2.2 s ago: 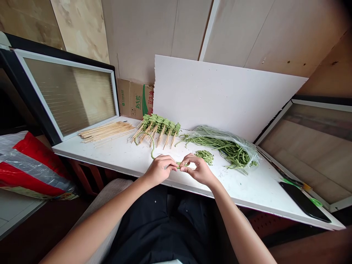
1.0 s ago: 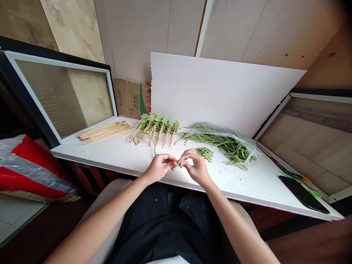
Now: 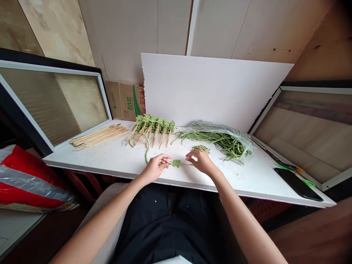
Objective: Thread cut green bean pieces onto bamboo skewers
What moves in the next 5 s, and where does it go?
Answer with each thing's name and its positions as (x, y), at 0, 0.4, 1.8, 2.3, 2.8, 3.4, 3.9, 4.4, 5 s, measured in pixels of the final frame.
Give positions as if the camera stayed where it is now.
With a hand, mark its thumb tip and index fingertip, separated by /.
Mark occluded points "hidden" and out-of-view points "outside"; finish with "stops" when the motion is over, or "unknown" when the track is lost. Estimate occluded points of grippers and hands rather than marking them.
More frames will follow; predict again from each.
long green bean: (147, 147) (148, 149) (150, 156) (149, 157) (156, 160) (146, 148) stops
right hand: (184, 159)/(185, 159) (172, 166)/(170, 164) (175, 164)/(174, 165) (176, 164)/(174, 164) (176, 161)/(174, 161) (173, 163)/(173, 162) (176, 163)/(173, 166) (187, 152)/(188, 153) (189, 155)/(188, 159)

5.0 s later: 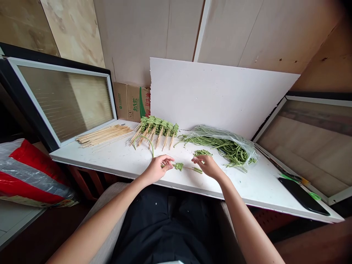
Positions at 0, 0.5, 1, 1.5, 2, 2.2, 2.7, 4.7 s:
long green bean: (152, 148) (150, 146) (150, 147) (146, 148) (147, 148) (146, 148) (144, 151) (143, 153)
left hand: (174, 165)/(174, 162) (174, 165)/(175, 164) (174, 168)/(177, 170) (172, 163)/(173, 165) (173, 163)/(176, 163) (173, 164)/(176, 163) (176, 166)/(177, 161) (176, 167)/(176, 167)
right hand: (192, 159)/(191, 163) (179, 165)/(178, 164) (178, 165)/(177, 169) (193, 155)/(193, 157) (195, 162)/(198, 168) (195, 159)/(196, 166) (178, 166)/(176, 165) (195, 160)/(197, 167)

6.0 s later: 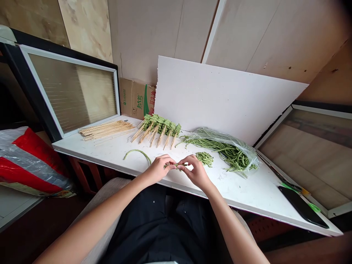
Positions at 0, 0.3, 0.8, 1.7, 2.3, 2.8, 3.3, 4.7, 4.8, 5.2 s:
long green bean: (144, 153) (143, 155) (145, 155) (144, 155) (146, 156) (145, 157) (150, 156) (154, 154) stops
right hand: (177, 166)/(177, 166) (177, 167)/(177, 167) (180, 168)/(179, 169) (198, 161)/(198, 167) (180, 172)/(179, 170) (181, 166)/(180, 165) (180, 168)/(179, 169) (199, 159)/(198, 165) (198, 160)/(198, 166) (191, 160)/(189, 161)

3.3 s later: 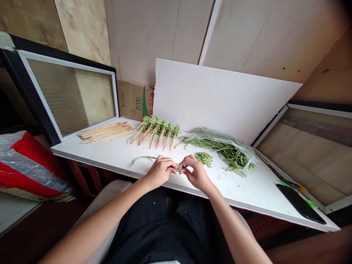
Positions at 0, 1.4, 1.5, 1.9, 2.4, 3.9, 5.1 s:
long green bean: (150, 158) (153, 155) (153, 154) (153, 154) (154, 156) (171, 157) (167, 156)
left hand: (174, 167)/(176, 173) (178, 169)/(178, 169) (178, 169)/(178, 170) (176, 167)/(179, 163) (177, 169)/(177, 167) (173, 169)/(176, 175) (177, 167)/(178, 168)
right hand: (180, 168)/(178, 170) (198, 159)/(198, 165) (197, 160)/(197, 166) (191, 161)/(188, 162) (179, 166)/(179, 165) (182, 166)/(182, 169) unknown

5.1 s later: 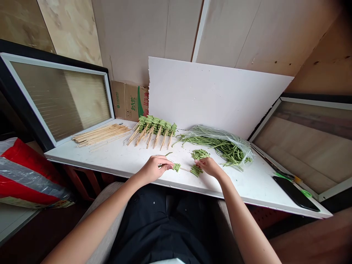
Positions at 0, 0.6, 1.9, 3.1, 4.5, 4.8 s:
long green bean: (164, 155) (164, 154) (173, 166) (162, 165) (175, 168) (175, 169)
left hand: (174, 166)/(175, 167) (171, 163)/(176, 160) (169, 168)/(174, 175) (174, 166)/(178, 161) (174, 166)/(176, 170) (172, 168)/(174, 175)

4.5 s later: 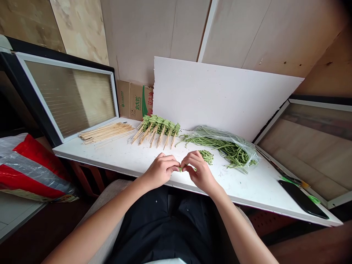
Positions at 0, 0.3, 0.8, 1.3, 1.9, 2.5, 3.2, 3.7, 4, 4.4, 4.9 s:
long green bean: (179, 168) (179, 168) (163, 187) (168, 174) (173, 169) (182, 162) (176, 168) (172, 176) (178, 164) (174, 165) (179, 160)
left hand: (178, 165)/(180, 169) (176, 167)/(178, 175) (178, 166)/(181, 170) (180, 167)/(181, 167) (181, 171)/(184, 160) (179, 164)/(180, 162) (176, 167)/(181, 172) (178, 167)/(181, 171) (180, 164)/(180, 163) (183, 167)/(181, 166) (180, 168)/(181, 172)
right hand: (184, 164)/(180, 168) (181, 167)/(180, 172) (190, 160)/(190, 161) (205, 164)/(207, 170) (189, 167)/(187, 169) (191, 165)/(190, 163) (187, 165)/(182, 170) (183, 167)/(183, 170) (182, 164)/(180, 163) (187, 163)/(181, 165) (184, 167)/(184, 169)

